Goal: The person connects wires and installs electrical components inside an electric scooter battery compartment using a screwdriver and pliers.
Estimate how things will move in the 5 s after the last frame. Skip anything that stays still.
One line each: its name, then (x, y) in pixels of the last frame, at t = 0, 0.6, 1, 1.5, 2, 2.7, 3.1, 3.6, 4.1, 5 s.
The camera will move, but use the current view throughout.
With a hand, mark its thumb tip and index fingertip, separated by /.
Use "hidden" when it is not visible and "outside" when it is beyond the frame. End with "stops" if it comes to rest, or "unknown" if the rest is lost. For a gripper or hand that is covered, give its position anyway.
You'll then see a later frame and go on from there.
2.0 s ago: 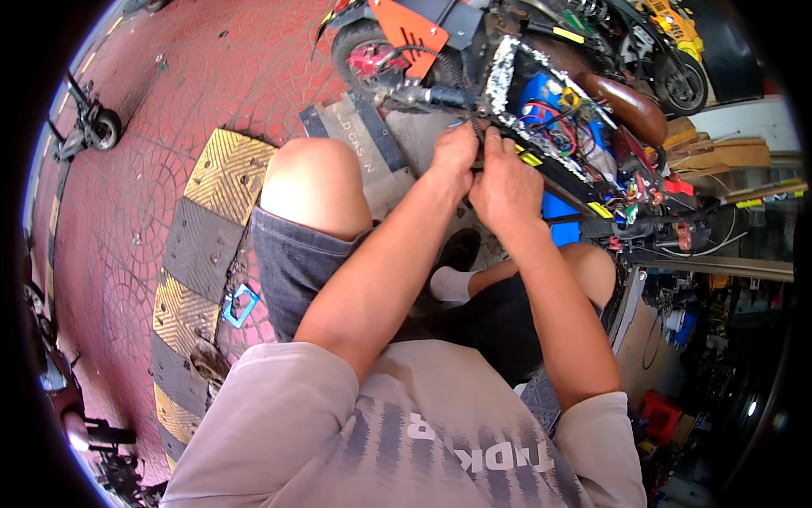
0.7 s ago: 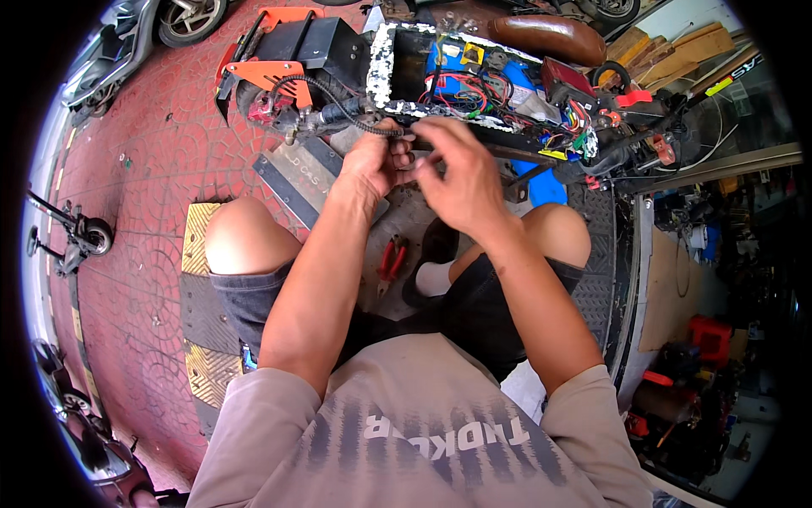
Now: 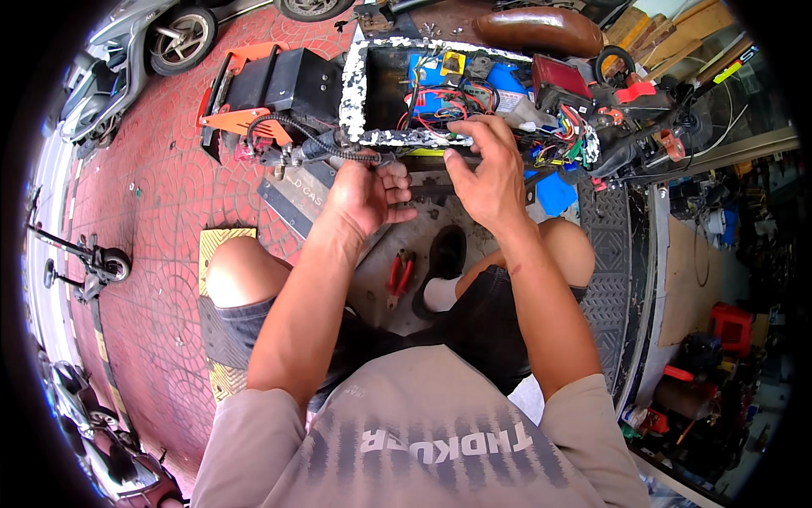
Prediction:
black corrugated motor cable with wire ends: (349, 155) (341, 171) (352, 174) (354, 186) (355, 191) (357, 185) (352, 180) (351, 179) (350, 177) (344, 168)
bundle of multicolored controller wires: (447, 104) (447, 104) (413, 92) (432, 91) (419, 101) (425, 114) (427, 122) (439, 113) (424, 109) (445, 65)
left hand: (375, 151)/(396, 169) (378, 165)/(388, 187) (391, 164)/(417, 191) (406, 177)/(417, 185) (390, 193)/(406, 198) (382, 184)/(410, 211) (384, 181)/(414, 212) (386, 180)/(409, 192) (369, 204)/(384, 201) (398, 185)/(398, 180)
right hand: (453, 153)/(458, 130) (448, 131)/(451, 117) (402, 90)/(415, 96) (427, 111)/(426, 105) (411, 118)/(414, 116) (403, 82)/(405, 82) (404, 84)/(404, 85) (482, 53)/(490, 44) (416, 112)/(428, 109) (438, 141)/(441, 122)

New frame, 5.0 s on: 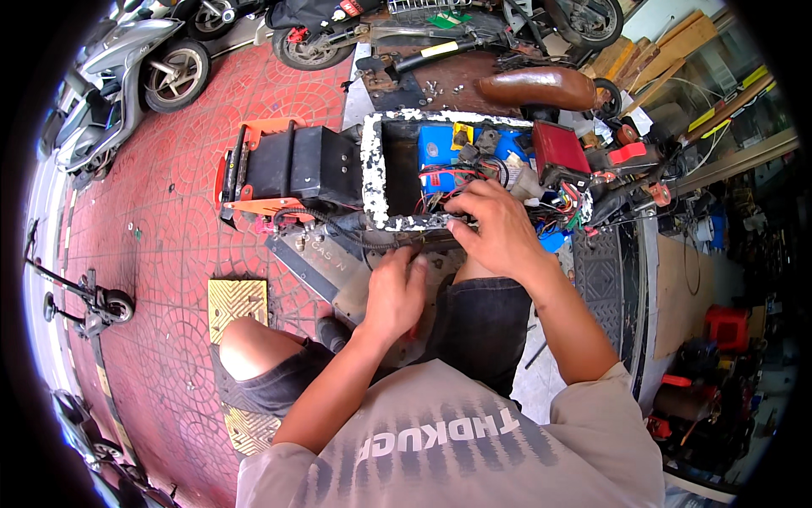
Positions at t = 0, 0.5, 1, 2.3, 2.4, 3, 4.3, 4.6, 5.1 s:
left hand: (420, 261)/(417, 253) (424, 243)/(419, 259) (429, 244)/(436, 256) (427, 242)/(433, 247) (428, 242)/(433, 248) (427, 253)/(427, 261) (424, 237)/(429, 243) (423, 237)/(428, 239) (418, 241)/(422, 253)
right hand: (456, 223)/(458, 203) (431, 201)/(430, 191) stops

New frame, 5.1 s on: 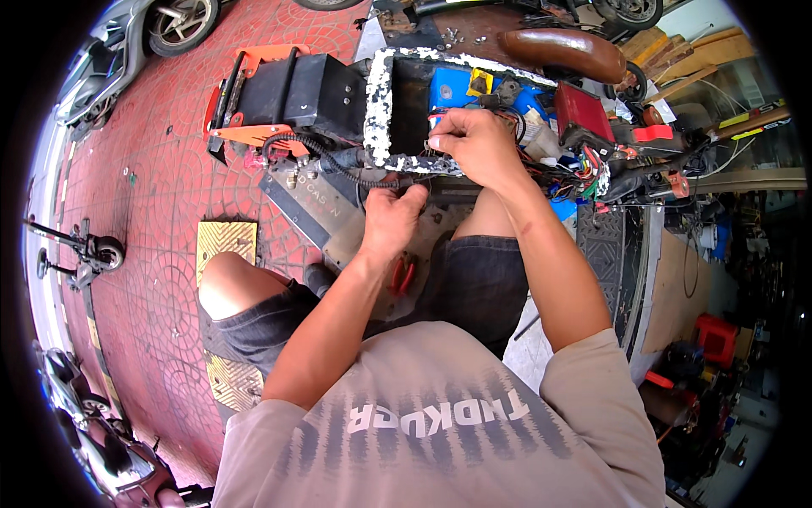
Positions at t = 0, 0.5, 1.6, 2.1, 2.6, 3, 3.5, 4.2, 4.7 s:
left hand: (419, 187)/(422, 200) (420, 190)/(424, 193) (407, 192)/(407, 192) (405, 196)/(403, 192) (409, 196)/(413, 200) (413, 189)/(419, 209) (412, 187)/(421, 205) (409, 204)/(401, 212) (406, 205)/(406, 224)
right hand: (435, 143)/(437, 137) (439, 145)/(433, 137) (424, 184)/(421, 188) (435, 181)/(431, 189) (422, 188)/(419, 202) (428, 190)/(424, 205) (431, 188)/(423, 199) (418, 181)/(417, 194) (417, 200)/(421, 218)

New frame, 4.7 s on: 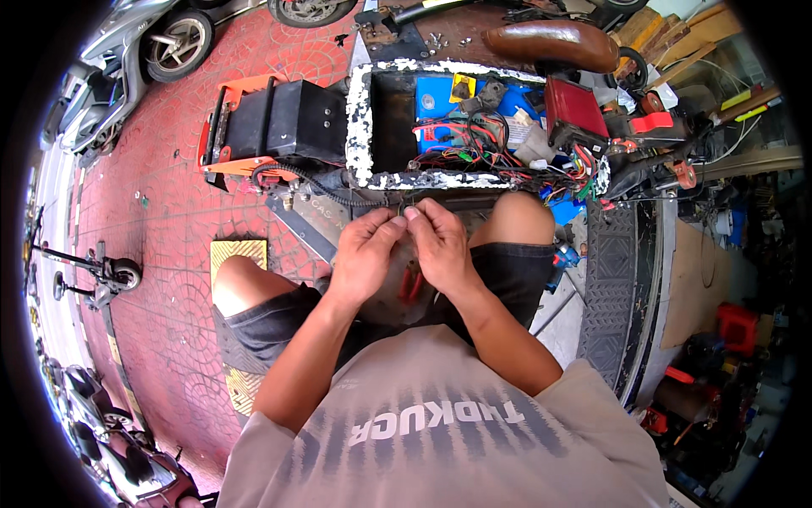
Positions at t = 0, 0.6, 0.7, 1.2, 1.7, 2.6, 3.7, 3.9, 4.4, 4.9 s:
left hand: (397, 219)/(398, 237) (390, 222)/(386, 238) (390, 222)/(386, 240) (396, 224)/(391, 231) (397, 216)/(396, 217) (396, 200)/(400, 212) (397, 204)/(399, 222) (395, 200)/(398, 216) (391, 201)/(398, 212) (389, 203)/(399, 208)
right hand: (408, 212)/(414, 230) (400, 217)/(399, 238) (404, 221)/(402, 241) (407, 208)/(405, 218) (408, 251)/(413, 261) (407, 197)/(404, 195) (412, 235)/(405, 248) (415, 233)/(415, 237) (420, 213)/(417, 200) (402, 211)/(408, 211)

